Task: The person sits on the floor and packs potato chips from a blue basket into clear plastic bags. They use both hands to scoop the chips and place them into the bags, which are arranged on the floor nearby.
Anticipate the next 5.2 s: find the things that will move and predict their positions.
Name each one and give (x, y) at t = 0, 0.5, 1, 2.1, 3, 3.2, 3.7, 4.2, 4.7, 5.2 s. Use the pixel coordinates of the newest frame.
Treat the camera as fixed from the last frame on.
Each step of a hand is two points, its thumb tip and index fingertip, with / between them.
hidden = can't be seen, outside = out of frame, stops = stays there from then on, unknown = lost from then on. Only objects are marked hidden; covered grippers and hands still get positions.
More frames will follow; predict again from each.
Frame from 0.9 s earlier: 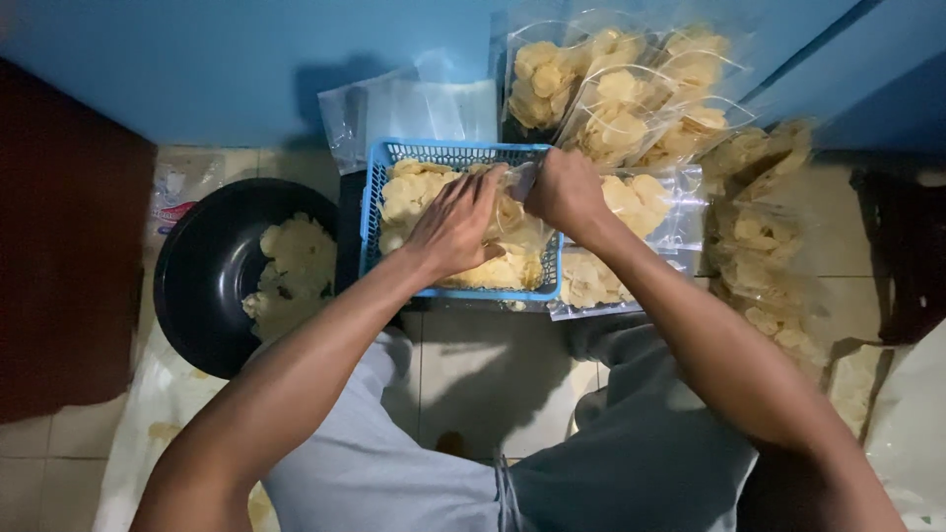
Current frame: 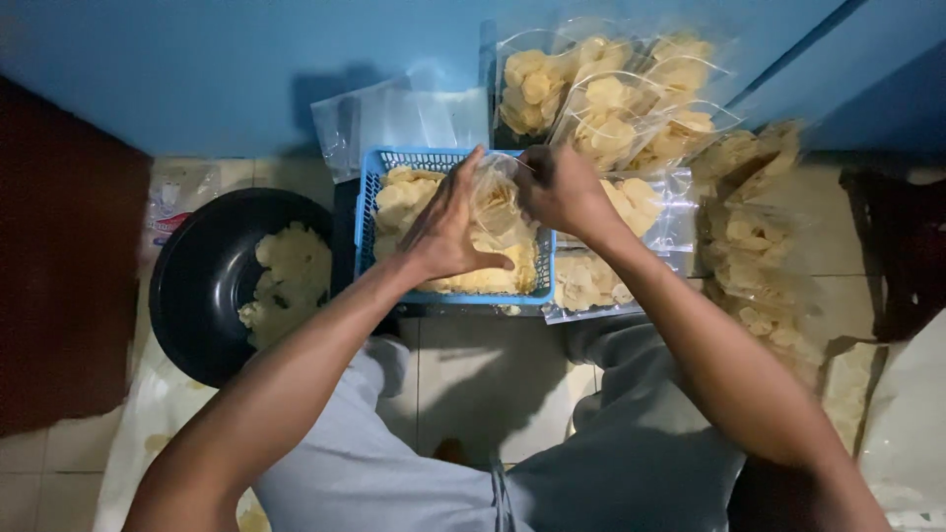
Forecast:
clear plastic bag of chips: (500, 207) (469, 177) (456, 179) (437, 192) (426, 187) (426, 188) (426, 186) (450, 197) (472, 206) (469, 206)
left hand: (517, 270)/(482, 150) (465, 208)/(438, 143) (451, 213)/(434, 144) (439, 233)/(429, 157) (433, 220)/(416, 152) (429, 220)/(415, 155) (431, 218)/(414, 157) (449, 248)/(433, 162) (455, 248)/(454, 175) (457, 250)/(452, 179)
right hand: (522, 169)/(517, 182) (555, 113)/(530, 168) (492, 276)/(498, 274) (479, 268)/(481, 263) (431, 272)/(427, 268) (441, 268)/(437, 268) (450, 252)/(445, 247) (506, 178)/(510, 179) (501, 186)/(504, 192) (494, 189)/(504, 197)

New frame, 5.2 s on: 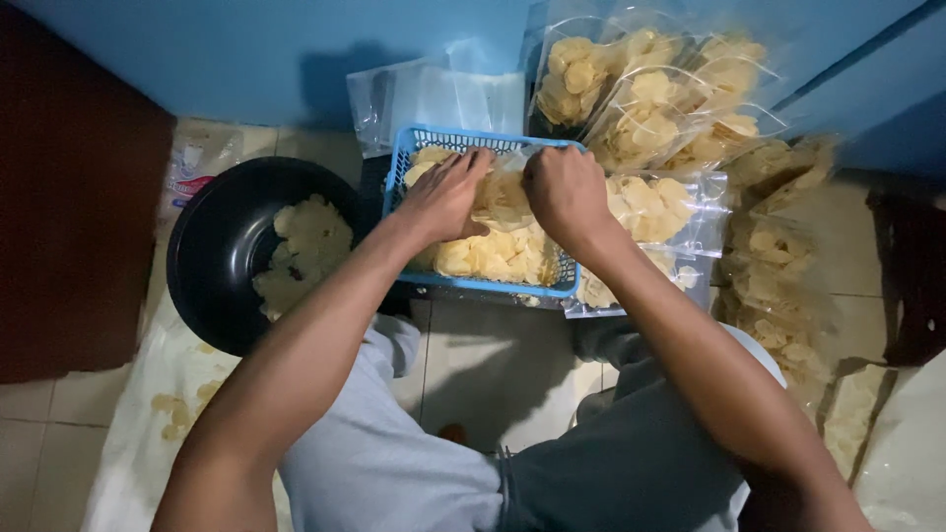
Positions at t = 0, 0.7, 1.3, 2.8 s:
clear plastic bag of chips: (503, 192) (498, 193) (503, 150) (622, 278)
left hand: (487, 236)/(489, 164) (483, 233)/(488, 163) (516, 175)/(482, 86) (554, 181)/(515, 98)
right hand: (530, 177)/(539, 186) (509, 193)/(508, 193) (515, 157)/(530, 158) (682, 288)/(670, 288)

